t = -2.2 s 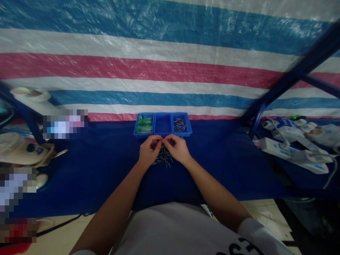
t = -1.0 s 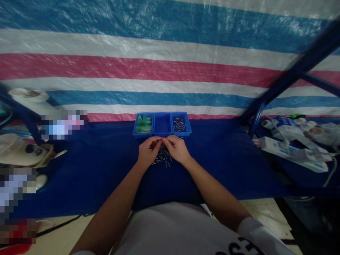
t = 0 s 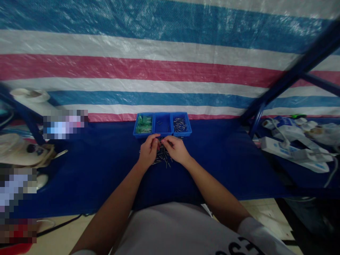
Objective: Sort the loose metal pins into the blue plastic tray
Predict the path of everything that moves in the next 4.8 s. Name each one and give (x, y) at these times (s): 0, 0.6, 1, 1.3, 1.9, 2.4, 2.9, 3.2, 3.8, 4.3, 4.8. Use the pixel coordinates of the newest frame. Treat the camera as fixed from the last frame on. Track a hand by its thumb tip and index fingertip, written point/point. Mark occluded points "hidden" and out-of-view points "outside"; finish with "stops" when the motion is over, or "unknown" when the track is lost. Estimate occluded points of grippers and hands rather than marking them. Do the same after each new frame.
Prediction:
right hand: (163, 141)/(162, 146) (161, 142)/(161, 147) (161, 142)/(161, 146) (163, 141)/(162, 146) (161, 142)/(162, 148) (162, 142)/(160, 145) (163, 141)/(164, 149) (162, 142)/(163, 149) (163, 140)/(164, 149) (164, 139)/(165, 149) (166, 138)/(162, 135)

